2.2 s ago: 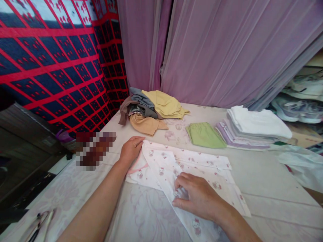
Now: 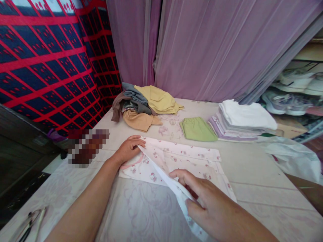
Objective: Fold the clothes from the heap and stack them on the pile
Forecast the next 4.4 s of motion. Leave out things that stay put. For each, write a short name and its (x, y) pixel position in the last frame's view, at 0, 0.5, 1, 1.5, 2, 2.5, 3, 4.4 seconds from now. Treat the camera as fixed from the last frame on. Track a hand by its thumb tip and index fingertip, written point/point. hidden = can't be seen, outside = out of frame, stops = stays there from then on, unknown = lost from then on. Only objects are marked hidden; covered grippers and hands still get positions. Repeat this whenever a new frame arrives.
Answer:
left hand: (140, 147)/(145, 148) (140, 140)/(141, 140) (139, 139)/(139, 139) (157, 154)/(161, 151) (157, 148)/(160, 149) (158, 152)/(157, 154) (161, 157)/(166, 152) (141, 136)/(139, 138)
right hand: (190, 201)/(171, 180) (209, 150)/(207, 146) (210, 149)/(211, 142) (209, 147)/(210, 143) (176, 157)/(172, 155) (174, 164)/(170, 163) (193, 151)/(190, 150) (207, 150)/(209, 145)

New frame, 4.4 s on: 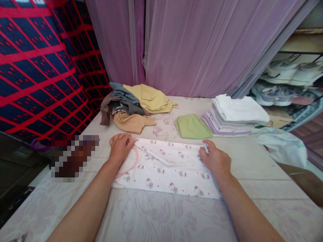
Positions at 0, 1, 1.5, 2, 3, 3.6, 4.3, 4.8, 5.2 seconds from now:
white printed shirt with pink collar: (167, 167) (168, 168) (165, 168) (162, 169) (161, 173) (159, 171) (157, 171) (158, 171) (163, 168)
left hand: (134, 139)/(132, 142) (147, 148)/(149, 148) (146, 146)/(147, 148) (146, 147)/(149, 146) (147, 148)/(151, 150) (143, 148)/(150, 146) (146, 153)/(147, 152) (140, 153)/(147, 153) (145, 150)/(149, 148)
right hand: (203, 148)/(204, 143) (171, 149)/(169, 153) (171, 156)/(165, 155) (160, 152)/(160, 154) (158, 161)/(153, 160) (161, 167)/(156, 162) (157, 165)/(156, 160) (159, 165)/(153, 164) (165, 159)/(159, 153)

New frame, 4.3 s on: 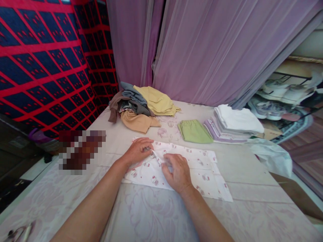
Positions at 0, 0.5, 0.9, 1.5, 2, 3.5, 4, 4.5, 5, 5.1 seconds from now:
white printed shirt with pink collar: (163, 169) (162, 170) (168, 167) (173, 167) (173, 167) (168, 166) (167, 166) (176, 153) (182, 166) (182, 166)
left hand: (152, 152)/(152, 152) (146, 151)/(152, 152) (151, 149)/(155, 147) (163, 159)/(164, 149) (163, 162)/(165, 150) (139, 139)/(139, 139) (143, 142)/(144, 138) (140, 139)/(140, 142) stops
right hand: (164, 164)/(163, 159) (165, 164)/(159, 163) (171, 159)/(165, 153) (207, 151)/(204, 150) (207, 154)/(208, 154) (205, 152)/(207, 147) (170, 158)/(168, 157) (159, 162)/(158, 166) (158, 161)/(155, 162) (158, 161)/(155, 163)

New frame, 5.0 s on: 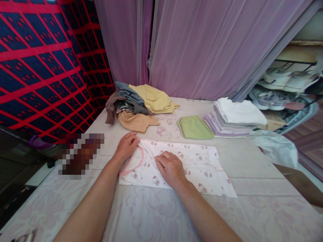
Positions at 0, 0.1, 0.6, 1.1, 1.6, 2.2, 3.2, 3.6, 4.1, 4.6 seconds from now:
white printed shirt with pink collar: (183, 163) (183, 163) (184, 165) (169, 171) (177, 161) (170, 170) (168, 170) (168, 173) (177, 162) (178, 161)
right hand: (158, 160)/(155, 161) (158, 160)/(155, 162) (157, 160)/(154, 155) (151, 146)/(149, 143) (148, 150)/(146, 150) (154, 143)/(153, 145) (153, 142)/(153, 139) (148, 149)/(146, 149) stops

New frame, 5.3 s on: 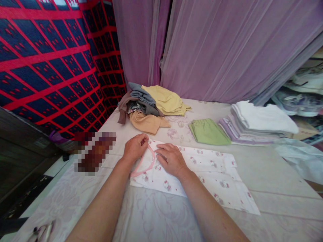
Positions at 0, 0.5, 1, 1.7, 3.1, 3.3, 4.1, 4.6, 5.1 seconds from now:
white printed shirt with pink collar: (191, 168) (191, 167) (191, 168) (190, 165) (200, 169) (198, 169) (200, 170) (198, 170) (187, 170)
left hand: (145, 144)/(148, 141) (145, 142)/(147, 142) (148, 143)/(150, 144) (147, 143)/(150, 142) (160, 155)/(160, 153) (158, 154)/(160, 153) (162, 158)/(161, 153) (161, 158)/(161, 154) (169, 156)/(174, 151)
right hand: (158, 156)/(153, 154) (157, 158)/(153, 153) (157, 157)/(153, 153) (159, 140)/(158, 139) (169, 171)/(166, 160) (168, 172)/(164, 168) (172, 170)/(169, 170) (170, 173)/(167, 170) (195, 171)/(188, 164)

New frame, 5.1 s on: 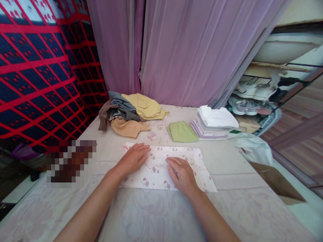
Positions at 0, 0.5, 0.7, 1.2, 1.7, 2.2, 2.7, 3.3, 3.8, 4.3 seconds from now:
white printed shirt with pink collar: (164, 166) (164, 167) (164, 167) (164, 167) (164, 167) (164, 167) (165, 165) (162, 164) (153, 165) (146, 164)
left hand: (147, 156)/(152, 151) (160, 167)/(158, 154) (154, 160)/(156, 151) (124, 169)/(123, 158) (162, 180)/(155, 161) (158, 182)/(156, 166) (166, 182)/(160, 164) (195, 186)/(184, 164) (165, 150)/(171, 150) (164, 166)/(160, 145)
right hand: (169, 165)/(164, 161) (174, 158)/(175, 148) (178, 159)/(178, 149) unknown

